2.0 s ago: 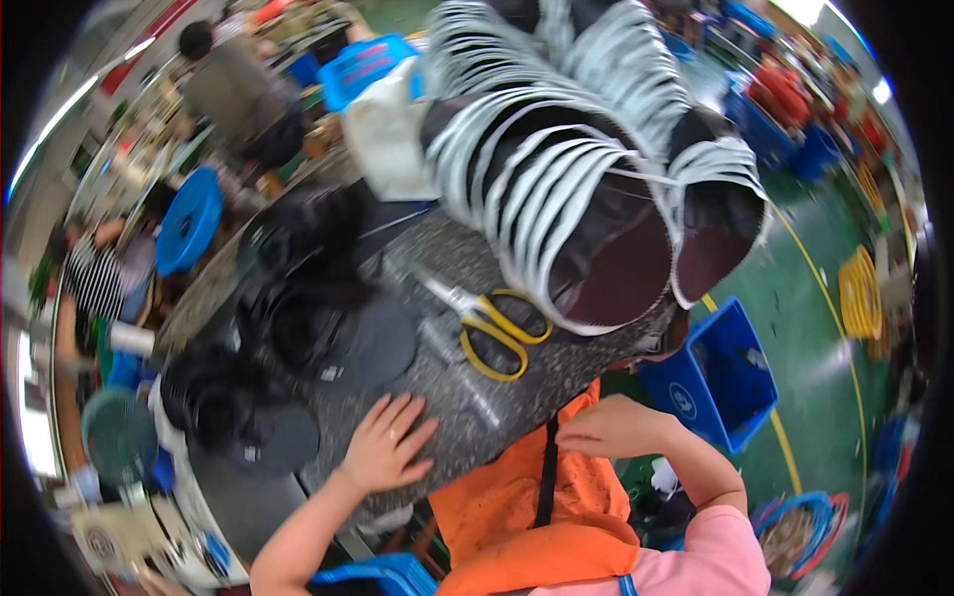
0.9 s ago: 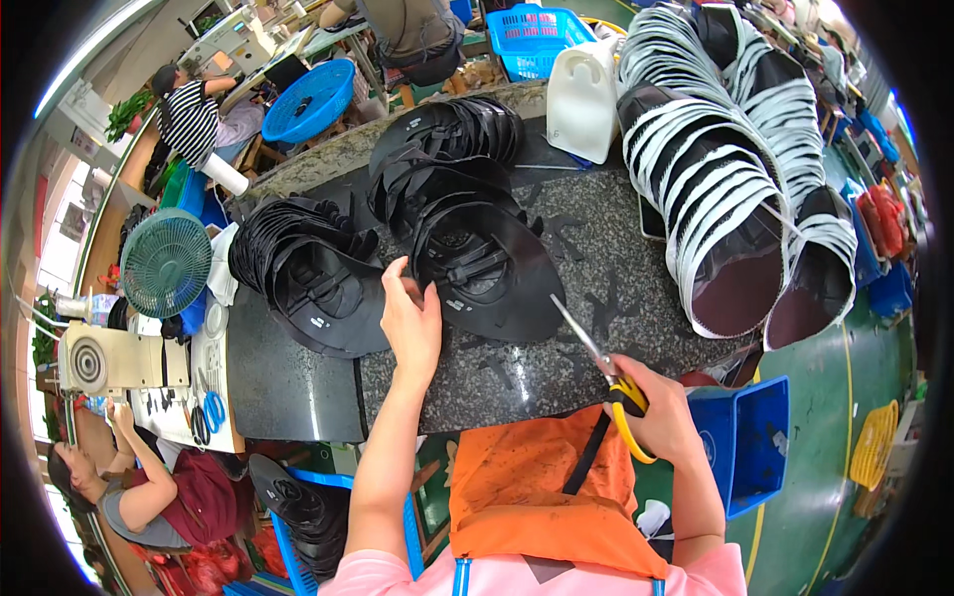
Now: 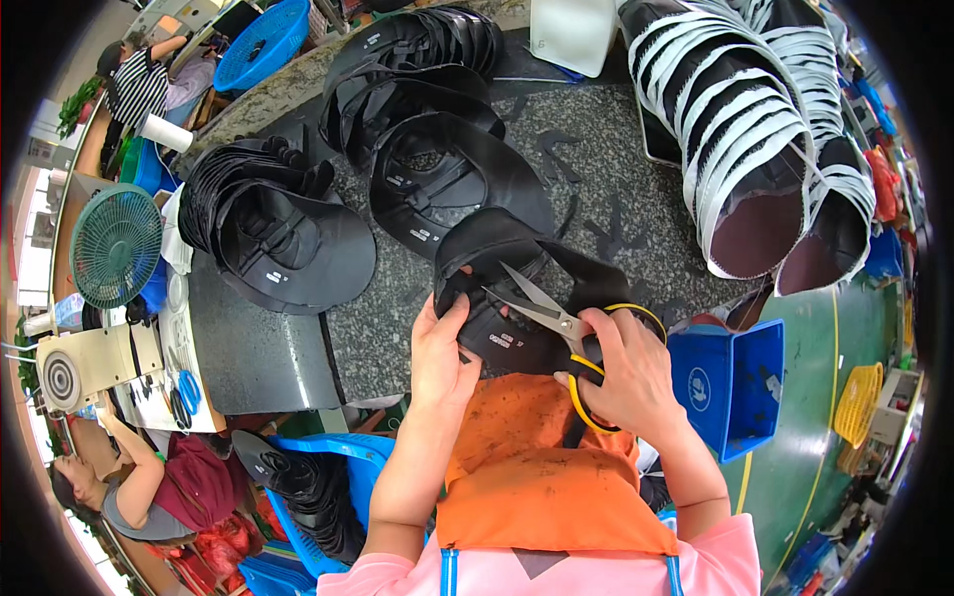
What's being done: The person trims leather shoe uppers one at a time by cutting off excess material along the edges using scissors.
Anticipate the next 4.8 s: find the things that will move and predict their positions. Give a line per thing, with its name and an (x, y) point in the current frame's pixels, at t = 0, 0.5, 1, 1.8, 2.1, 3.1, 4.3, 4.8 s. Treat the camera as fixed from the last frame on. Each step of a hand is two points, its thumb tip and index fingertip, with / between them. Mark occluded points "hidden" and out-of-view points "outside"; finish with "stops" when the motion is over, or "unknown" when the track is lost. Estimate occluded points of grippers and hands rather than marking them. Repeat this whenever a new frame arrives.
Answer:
yellow-handled scissors: (572, 329) (580, 341) (590, 346) (597, 339) (612, 338) (583, 330) hidden (575, 337)
black leather shoe upper: (522, 291) (545, 298) (549, 300) (549, 304) (544, 310) (531, 310) (523, 308) (523, 311)
left hand: (467, 297)/(467, 268) (492, 314)/(489, 285) (499, 321)/(495, 295) (504, 319)/(498, 294) (493, 310)/(492, 291) (484, 312)/(486, 290) (472, 305)/(487, 283) (472, 312)/(487, 289)
right hand: (569, 373)/(589, 317) (589, 381)/(595, 327) (599, 386)/(602, 328) (607, 381)/(612, 326) (635, 375)/(632, 325) (618, 366)/(608, 312) unknown

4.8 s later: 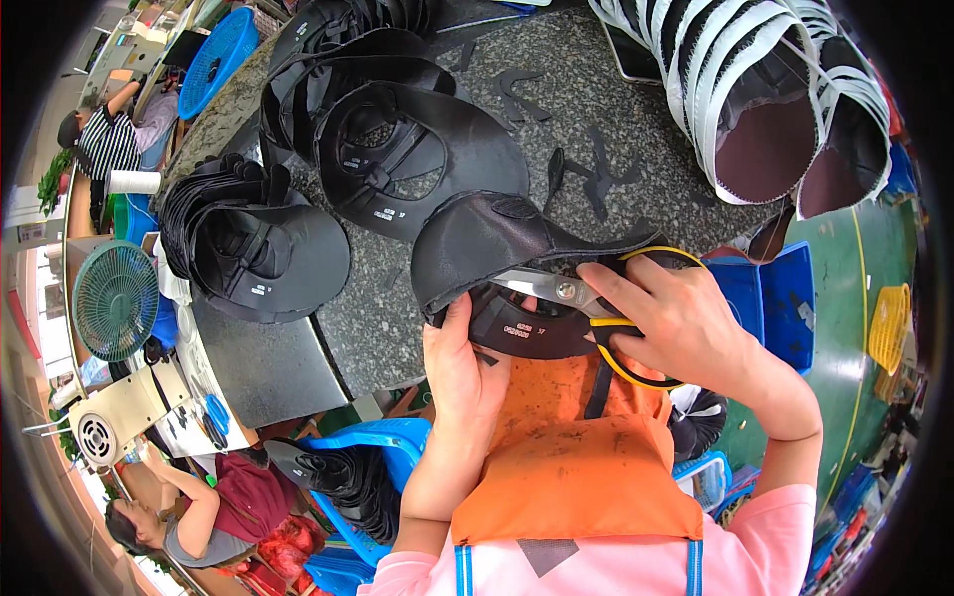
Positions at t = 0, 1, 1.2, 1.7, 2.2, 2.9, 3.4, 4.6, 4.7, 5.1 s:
yellow-handled scissors: (575, 294) (567, 302) (586, 283) (594, 275) (609, 283) (606, 301) (601, 304) (607, 300) (605, 298) (647, 227)
black leather shoe upper: (514, 273) (523, 259) (523, 237) (534, 279) (530, 279) (520, 293) (526, 295) (537, 297) (539, 296) (533, 312)
left hand: (451, 286)/(465, 257) (459, 272)/(467, 241) (480, 283)/(463, 235) (474, 280)/(479, 254) (437, 293)/(467, 266) (444, 292)/(457, 278) (434, 293)/(469, 285) (460, 338)/(493, 312) (463, 339)/(499, 315) (440, 327)/(475, 302)
right hand: (615, 336)/(596, 271) (591, 347)/(580, 285) (613, 331)/(600, 269) (615, 322)/(604, 257) (632, 316)/(619, 253) (630, 336)/(613, 271) (634, 335)/(614, 272) (642, 295)/(613, 259) (638, 293)/(612, 258) (626, 295)/(639, 206)

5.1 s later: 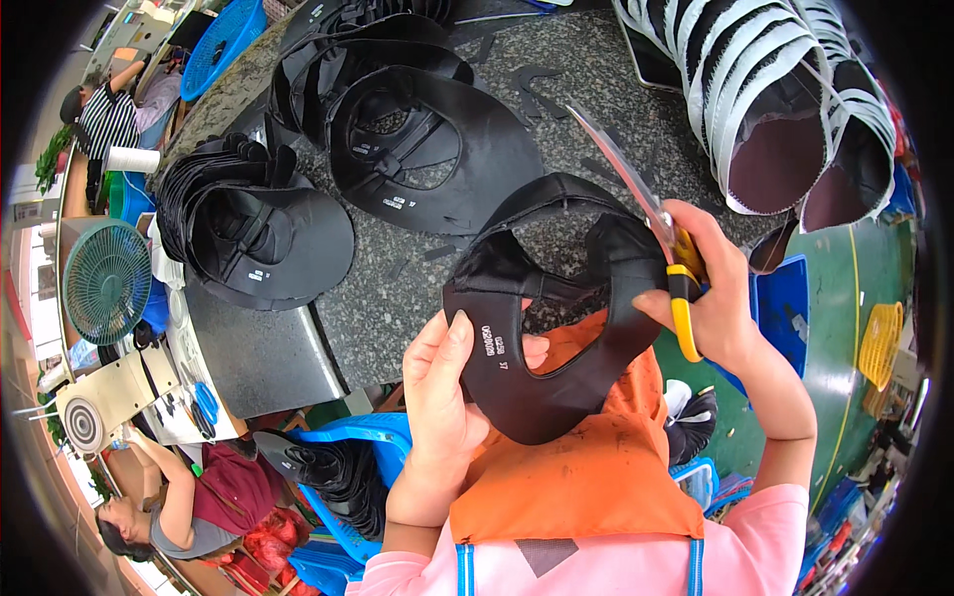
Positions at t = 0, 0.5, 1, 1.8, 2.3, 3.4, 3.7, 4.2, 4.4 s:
yellow-handled scissors: (663, 231) (629, 216) (652, 248) (635, 289) (635, 294) (629, 319) (628, 250) (591, 212) (535, 236)
black leather shoe upper: (549, 308) (513, 320) (454, 324) (448, 334) (447, 352) (473, 370) (449, 287) (478, 283) (466, 322)
left hand: (453, 320)/(489, 296) (515, 299)/(529, 242) (512, 302)/(508, 263) (487, 331)/(503, 293) (502, 352)/(517, 306) (497, 373)/(518, 311) (419, 292)/(441, 260) (485, 247)/(438, 149) (444, 276)/(421, 234)
right hand: (638, 296)/(658, 209) (597, 281)/(592, 219) (618, 321)/(629, 244) (651, 315)/(639, 257) (649, 310)/(639, 255) (668, 295)/(638, 274) (665, 249)/(638, 213) (572, 228)/(543, 203) (566, 250)/(519, 216)

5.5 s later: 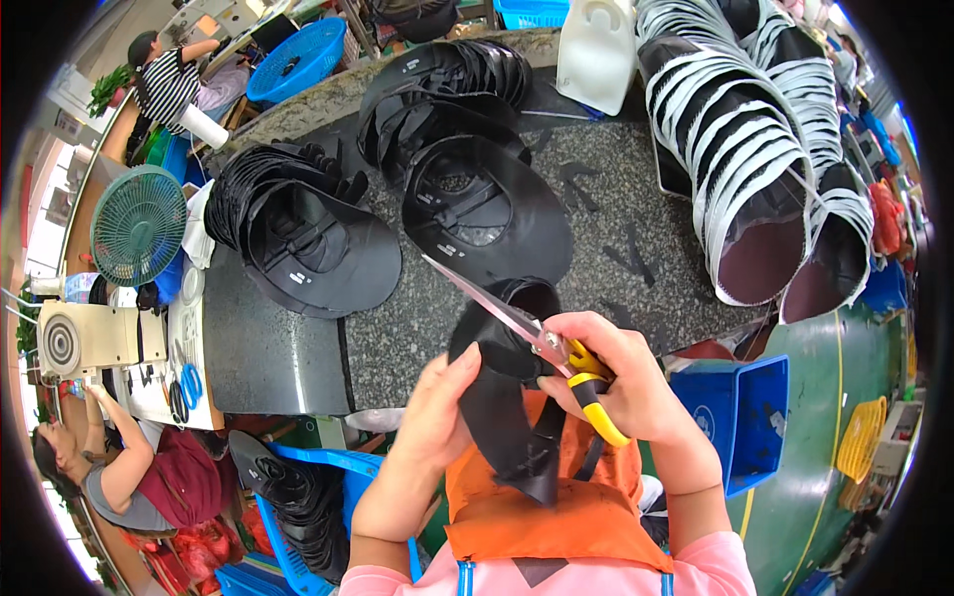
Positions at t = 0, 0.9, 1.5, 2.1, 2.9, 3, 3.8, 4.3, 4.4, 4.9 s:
yellow-handled scissors: (556, 352) (592, 448) (579, 431) (577, 421) (593, 414) (594, 412) (654, 425) (652, 422) (644, 425) (634, 423)
black leather shoe upper: (510, 380) (469, 344) (473, 323) (496, 343) (507, 344) (509, 344) (506, 340) (501, 346) (498, 350) (510, 355)
left hand: (468, 354)/(503, 339) (457, 370)/(448, 308) (441, 356)/(420, 298) (479, 385)/(468, 321) (492, 386)/(482, 327) (490, 386)/(483, 328) (503, 394)/(487, 338) (507, 411)/(487, 350) (514, 414)/(496, 373) (523, 422)/(502, 380)
right hand: (546, 382)/(547, 327) (597, 513)/(570, 453) (573, 478)/(555, 432) (565, 472)/(562, 431) (583, 463)/(576, 420) (589, 465)/(580, 422) (643, 482)/(631, 420) (652, 480)/(639, 416) (646, 480)/(633, 414) (637, 470)/(626, 411)

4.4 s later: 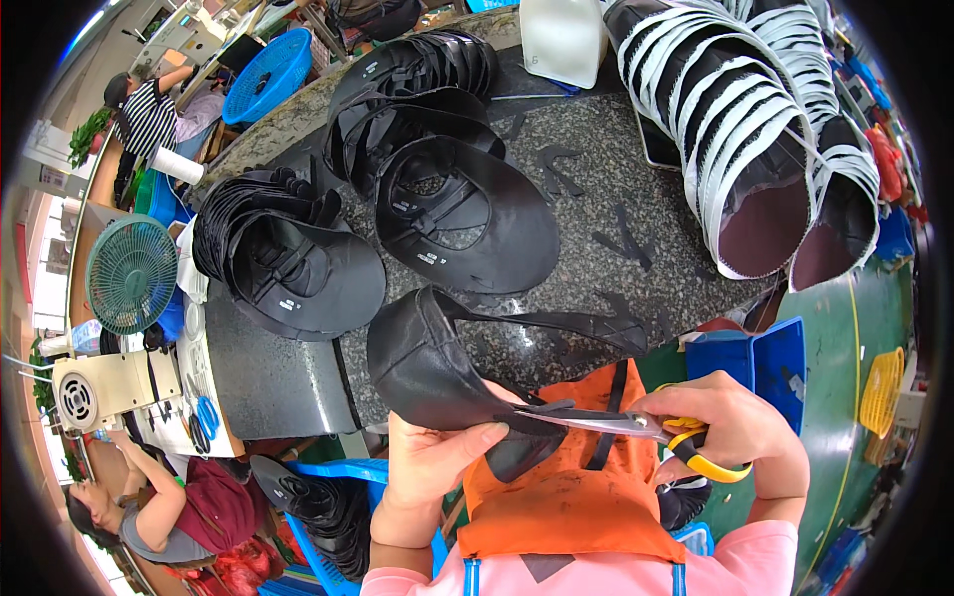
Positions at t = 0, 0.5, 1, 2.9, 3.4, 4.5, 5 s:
yellow-handled scissors: (647, 426) (637, 424) (657, 397) (581, 334) (598, 341) (617, 344) (599, 345)
black leather shoe upper: (477, 375) (489, 380) (323, 306) (310, 255) stops
black leather shoe upper: (465, 215) (465, 215) (465, 215) (544, 287) (540, 290) (532, 310) (518, 315)
left hand: (506, 432)/(484, 392) (516, 439)/(490, 398) (336, 242)/(304, 255) (500, 314)/(475, 281) (495, 328)/(466, 285) (478, 338)/(460, 303) (461, 348)/(442, 302)
right hand: (652, 482)/(635, 416) (643, 472)/(628, 413) (651, 454)/(638, 398) (595, 374)/(600, 314) (602, 388)/(611, 315) (637, 386)/(638, 328) (637, 384)/(614, 319)

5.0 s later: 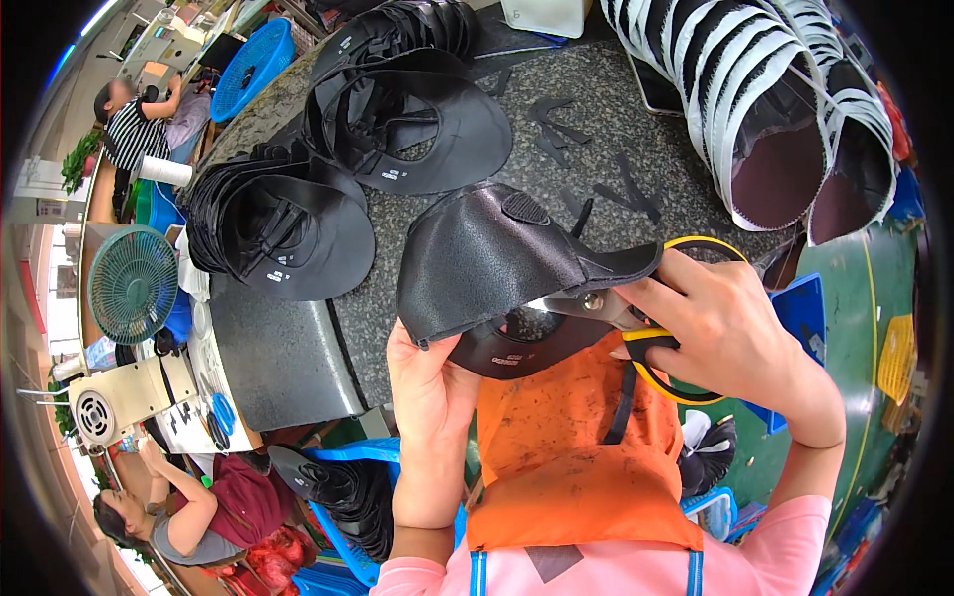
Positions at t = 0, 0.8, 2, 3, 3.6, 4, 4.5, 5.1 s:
yellow-handled scissors: (605, 305) (605, 316) (608, 328) (589, 323) (594, 329) (604, 338) (616, 222) (619, 204)
black leather shoe upper: (514, 277) (498, 286) (520, 274) (510, 320) (516, 320) (533, 339) (547, 356) (539, 345)
left hand: (453, 318)/(430, 270) (440, 332)/(412, 288) (483, 320)/(472, 274) (421, 323)/(466, 323) (450, 350)/(487, 343) (479, 380)/(522, 358) (427, 355)/(513, 367) (559, 352)/(574, 299)
right hand: (651, 347)/(620, 275) (635, 335)/(597, 282) (640, 376)/(606, 309) (618, 361)/(597, 293) (627, 353)/(597, 292) (635, 339)/(594, 298) (594, 280)/(595, 210) (595, 252)/(619, 184)

